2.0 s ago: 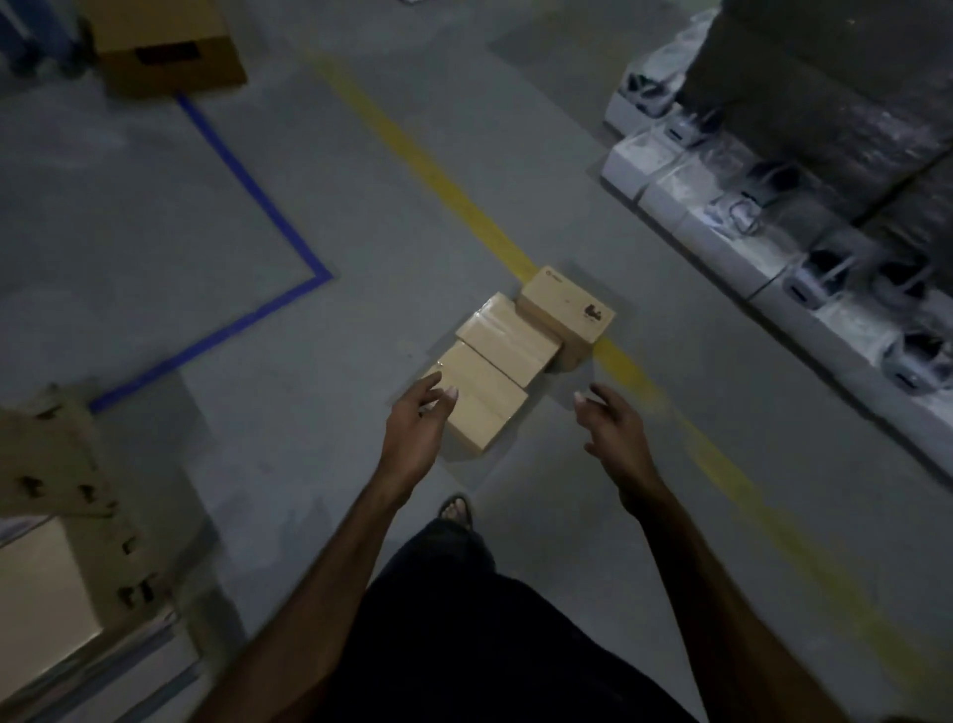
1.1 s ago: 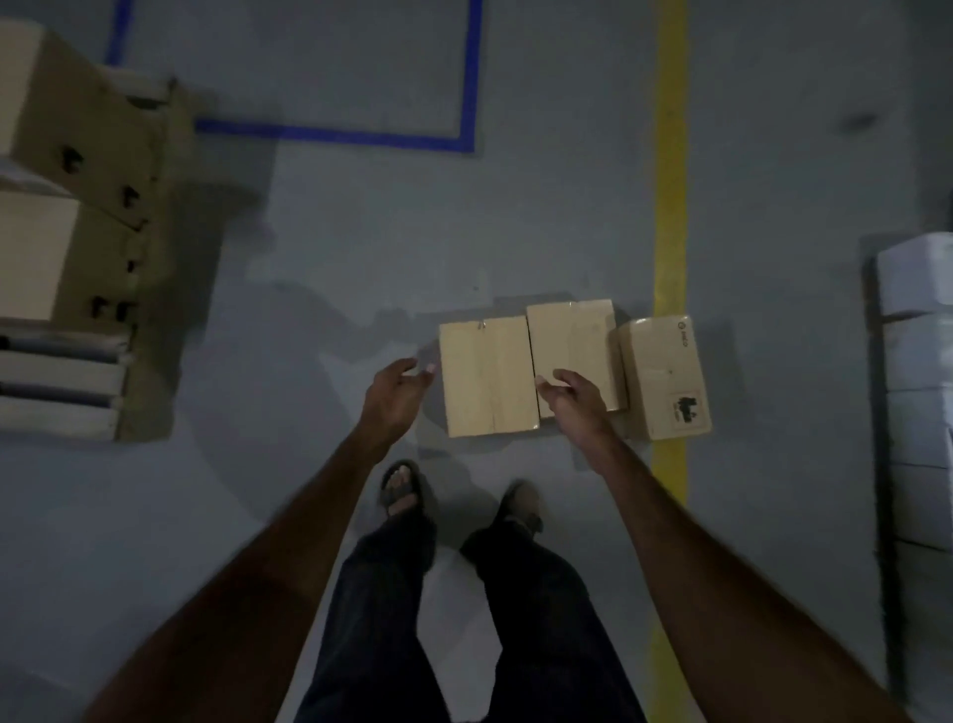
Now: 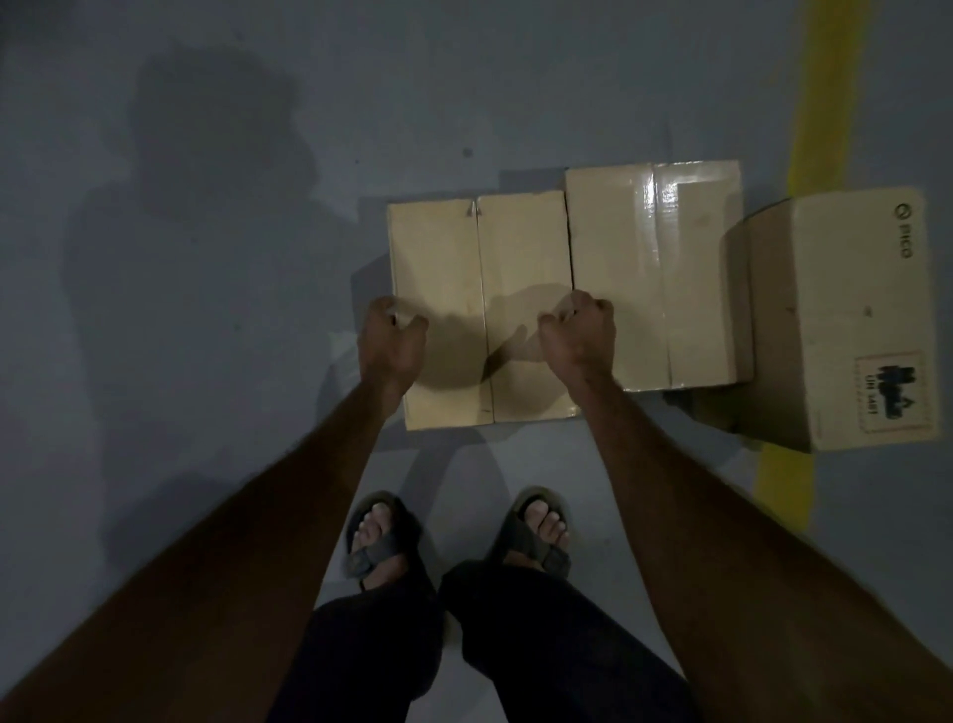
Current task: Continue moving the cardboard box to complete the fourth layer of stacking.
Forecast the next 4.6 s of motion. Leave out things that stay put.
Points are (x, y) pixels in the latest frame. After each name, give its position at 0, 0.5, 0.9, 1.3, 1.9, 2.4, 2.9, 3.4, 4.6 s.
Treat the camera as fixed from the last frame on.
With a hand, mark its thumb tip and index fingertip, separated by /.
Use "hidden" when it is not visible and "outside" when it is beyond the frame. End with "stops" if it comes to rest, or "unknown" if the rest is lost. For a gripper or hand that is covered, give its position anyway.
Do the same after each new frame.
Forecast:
brown cardboard box with white labels: (484, 310) (445, 316) (428, 283) hidden hidden hidden hidden hidden hidden
left hand: (422, 315)/(396, 297) (391, 311)/(373, 302) (300, 264)/(313, 247) unknown
right hand: (543, 320)/(562, 307) (501, 317)/(509, 307) (528, 212)/(538, 249) unknown

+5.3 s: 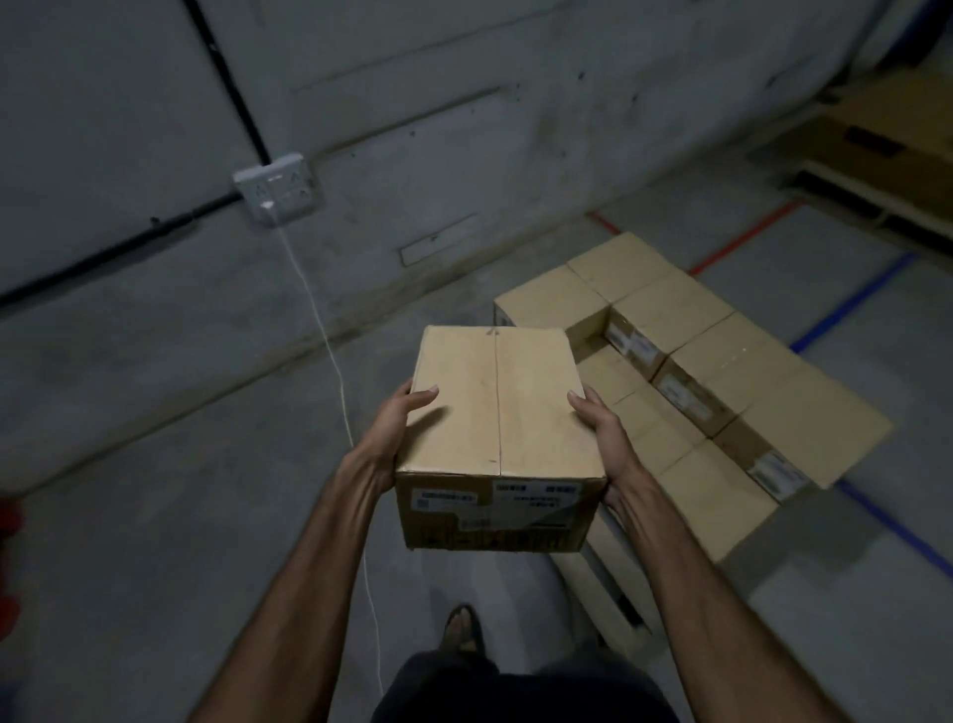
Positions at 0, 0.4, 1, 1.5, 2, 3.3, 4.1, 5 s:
brown cardboard box with white labels: (499, 429) (549, 369) (577, 311) (584, 307) (599, 355) (595, 378) (586, 367) (584, 364)
left hand: (441, 391)/(441, 382) (507, 325)/(513, 317) (548, 273)/(552, 269) (561, 281)/(571, 277) (582, 334)/(590, 321) (564, 358)/(574, 334) (560, 357)/(569, 332) (559, 359)/(567, 330)
right hand: (563, 395)/(558, 384) (618, 361)/(617, 348) (639, 304)/(638, 301) (630, 312)/(637, 316) (628, 369)/(641, 369) (611, 402)/(630, 395) (602, 391)/(620, 384) (602, 386)/(615, 382)

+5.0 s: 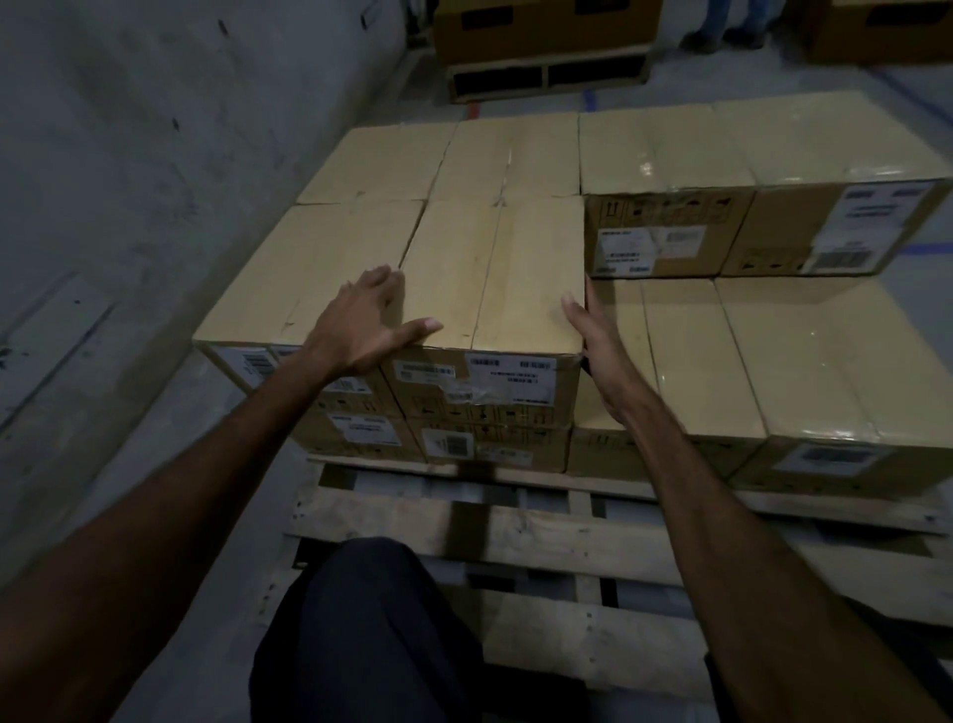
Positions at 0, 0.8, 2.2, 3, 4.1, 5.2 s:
left hand: (438, 317)/(396, 272) (572, 385)/(588, 340) (594, 200)/(568, 200) (592, 199)/(566, 214) (572, 234)/(542, 215) (528, 262)/(506, 221)
right hand: (563, 299)/(565, 281) (573, 431)/(577, 386) (567, 407)/(577, 371) (569, 404)/(576, 370) (560, 413)/(575, 373) (606, 259)/(614, 241)

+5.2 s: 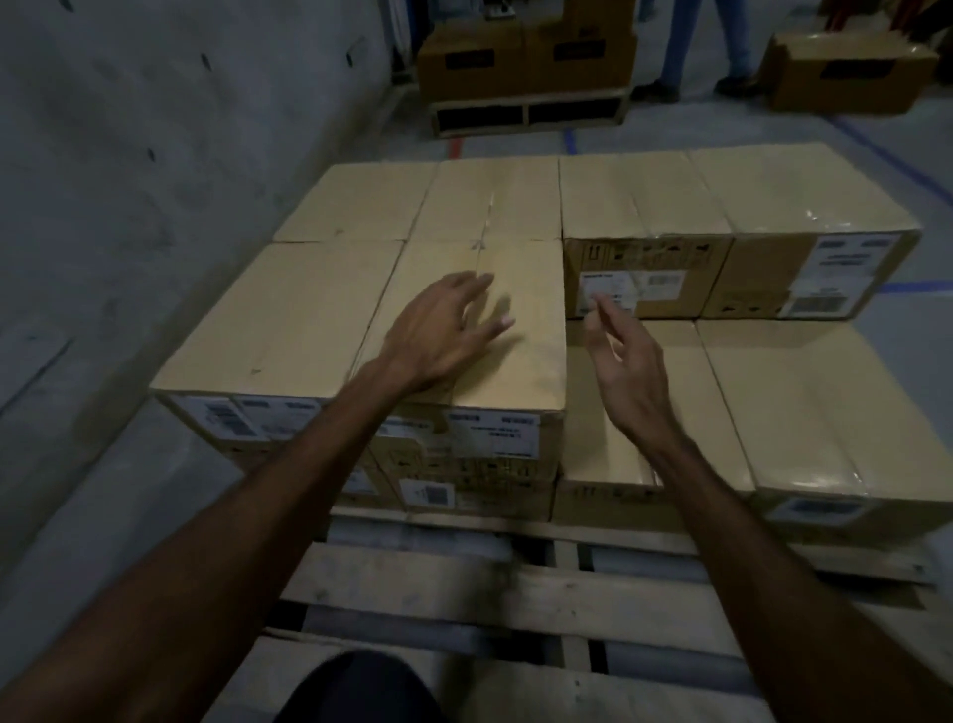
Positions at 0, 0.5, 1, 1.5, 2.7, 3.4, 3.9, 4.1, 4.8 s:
left hand: (510, 313)/(487, 269) (434, 320)/(381, 306) unknown
right hand: (589, 312)/(596, 291) (585, 262)/(620, 276) unknown

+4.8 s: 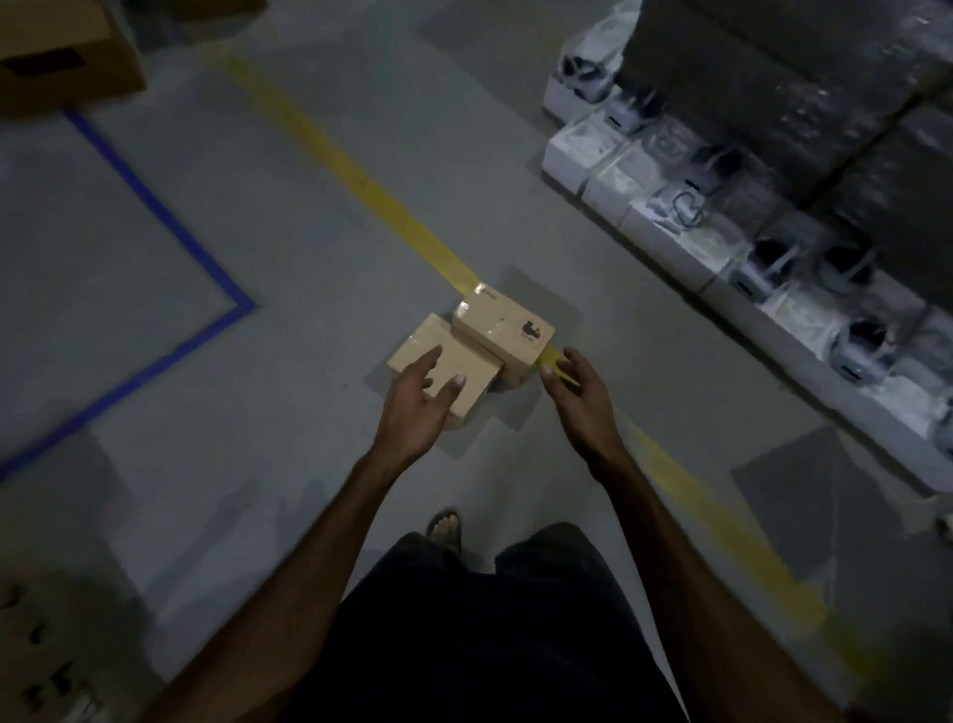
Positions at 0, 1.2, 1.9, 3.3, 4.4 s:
taped cardboard box with tilted barcode label: (445, 368) (445, 368) (446, 369) (269, 317) outside
left hand: (459, 373)/(437, 347) (434, 356)/(416, 369) (430, 372)/(417, 378) (173, 385)/(184, 374) outside
right hand: (544, 363)/(568, 343) (446, 321)/(453, 318) (454, 343)/(458, 338) (300, 202)/(291, 246) outside

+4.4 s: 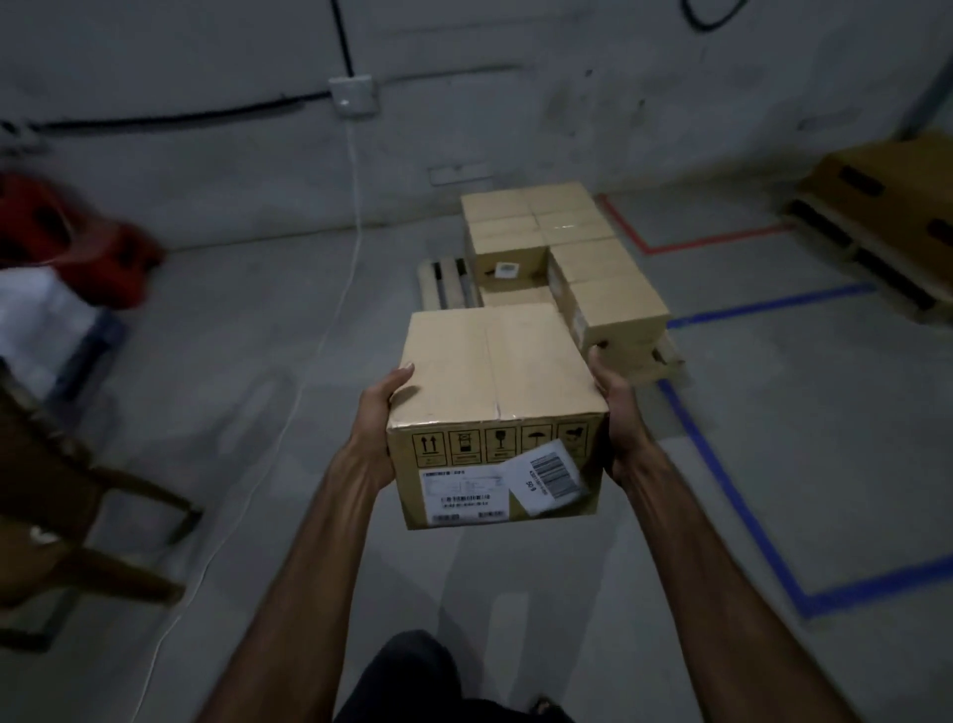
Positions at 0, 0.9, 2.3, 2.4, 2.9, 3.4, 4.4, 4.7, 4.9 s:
taped cardboard box with tilted barcode label: (497, 405) (358, 269) (404, 164) (407, 167) (437, 166) (457, 176) (500, 269) (501, 278) (501, 280)
left hand: (422, 371)/(439, 379) (305, 243)/(325, 262) (389, 141)/(399, 161) (396, 140)/(405, 162) (432, 135)/(437, 162) (456, 145)/(461, 163) (493, 258)/(507, 251) (497, 268)/(505, 260) (495, 268)/(507, 258)
right hand: (590, 348)/(549, 367) (415, 230)/(401, 251) (440, 143)/(431, 161) (443, 149)/(433, 166) (471, 156)/(462, 165) (485, 171)/(479, 184) (501, 276)/(513, 280) (504, 287)/(515, 287) (505, 291)/(516, 290)

